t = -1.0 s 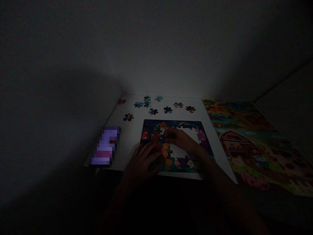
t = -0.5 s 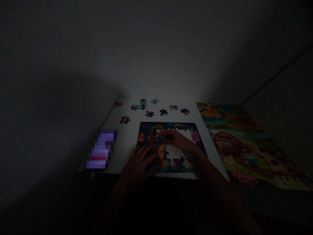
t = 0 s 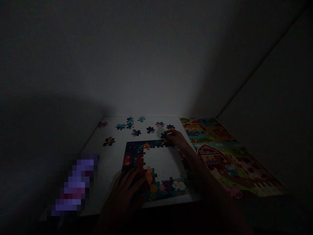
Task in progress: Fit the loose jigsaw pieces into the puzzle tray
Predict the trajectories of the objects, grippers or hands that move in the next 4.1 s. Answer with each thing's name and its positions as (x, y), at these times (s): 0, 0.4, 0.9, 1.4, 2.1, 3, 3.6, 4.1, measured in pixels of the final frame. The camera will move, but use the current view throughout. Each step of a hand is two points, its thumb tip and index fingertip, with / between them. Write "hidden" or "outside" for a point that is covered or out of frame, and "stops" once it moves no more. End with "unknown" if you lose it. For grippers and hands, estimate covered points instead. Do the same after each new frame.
dark blue jigsaw piece with orange patch: (171, 127) (171, 127) (144, 163) (148, 161) (147, 162) (146, 162) (152, 155) (150, 158)
right hand: (166, 136)/(165, 132) (170, 129)/(174, 127) (148, 167)/(144, 162) (151, 162)/(144, 159) (151, 162)/(143, 160) (148, 162)/(143, 160) (152, 151)/(149, 149) (153, 157)/(148, 149)

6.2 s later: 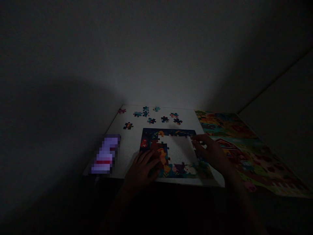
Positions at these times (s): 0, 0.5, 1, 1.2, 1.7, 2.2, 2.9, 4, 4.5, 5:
dark blue jigsaw piece with reddish-brown patch: (178, 121) (178, 121) (178, 121) (178, 121) (178, 120) (165, 132) (161, 137) (160, 140) stops
left hand: (157, 170)/(160, 160) (156, 166)/(160, 156) (159, 161)/(159, 149) (159, 162)/(159, 150) (156, 159)/(159, 151) stops
right hand: (193, 141)/(190, 140) (193, 155)/(193, 147) (195, 154)/(194, 150) (199, 154)/(197, 149) (176, 123)/(180, 120) (167, 137)/(167, 131) (162, 137)/(164, 134) (162, 141)/(158, 135) (165, 139)/(161, 138) (166, 136)/(162, 135)

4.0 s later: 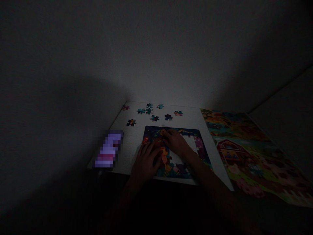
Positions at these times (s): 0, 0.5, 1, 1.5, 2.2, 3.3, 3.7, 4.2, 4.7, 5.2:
left hand: (158, 157)/(162, 149) (159, 157)/(161, 150) (159, 157)/(161, 149) (156, 157)/(159, 149) (154, 156)/(154, 144) (154, 154)/(155, 144) stops
right hand: (164, 139)/(160, 133) (167, 137)/(163, 136) (168, 134)/(165, 133) (196, 139)/(194, 133) (192, 156)/(191, 148) (194, 154)/(191, 149) (199, 153)/(193, 151) (198, 153)/(193, 146) (195, 153)/(193, 147) (192, 137)/(190, 134)

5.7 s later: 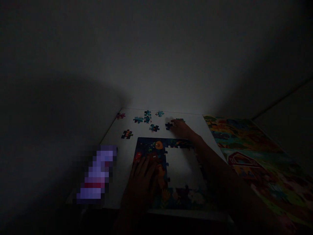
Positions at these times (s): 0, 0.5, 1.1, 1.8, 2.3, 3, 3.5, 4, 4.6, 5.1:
navy and purple jigsaw piece: (169, 126) (174, 133) (181, 180) (184, 180) (181, 181) (186, 163) (183, 130) stops
right hand: (171, 128)/(171, 122) (173, 134)/(174, 126) (179, 179)/(182, 172) (182, 178)/(180, 159) (177, 183)/(177, 176) (188, 162)/(189, 155) (182, 127)/(183, 126) (159, 123)/(159, 121) (145, 121)/(155, 117) (147, 126)/(154, 119)

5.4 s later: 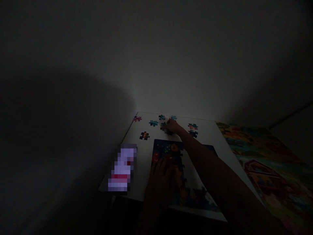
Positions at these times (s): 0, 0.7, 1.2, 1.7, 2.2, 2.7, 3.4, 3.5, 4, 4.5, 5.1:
teal patterned jigsaw piece: (164, 127) (194, 176) (190, 176) (189, 177) stops
left hand: (172, 175)/(174, 163) (173, 174)/(174, 166) (173, 174)/(175, 166) (174, 174)/(174, 165) (174, 174)/(174, 166) (173, 174)/(173, 165) (172, 175)/(174, 167) (173, 176)/(175, 169) (181, 195)/(190, 192) (190, 204)/(194, 195) (190, 206)/(193, 194)
right hand: (162, 127)/(165, 124) (198, 180)/(192, 173) (195, 178)/(187, 172) (195, 179)/(186, 172) (193, 179)/(185, 171) (193, 180)/(186, 174) (224, 185)/(219, 176) (219, 184)/(217, 174) (212, 188)/(214, 169) (211, 188)/(214, 169) (210, 187)/(213, 167)

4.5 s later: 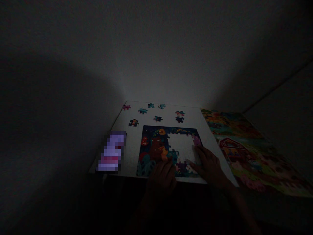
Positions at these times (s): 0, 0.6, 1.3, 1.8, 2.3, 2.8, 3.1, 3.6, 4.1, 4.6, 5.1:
navy and purple jigsaw piece: (179, 119) (179, 119) (179, 119) (179, 119) (179, 119) (179, 119) (179, 119) (180, 118) (181, 120) (178, 132) (176, 137)
left hand: (173, 174)/(177, 167) (173, 175)/(176, 166) (172, 158)/(175, 157) (158, 124)/(158, 126) (153, 123)/(155, 123) stops
right hand: (192, 162)/(195, 147) (191, 162)/(194, 145) (191, 126)/(191, 123) (189, 129)/(189, 126) (189, 130)/(189, 127) (189, 129)/(190, 126) (190, 128)/(190, 126) (179, 120)/(182, 115) (179, 121)/(184, 119) (179, 134)/(175, 130) (174, 144)/(175, 140)

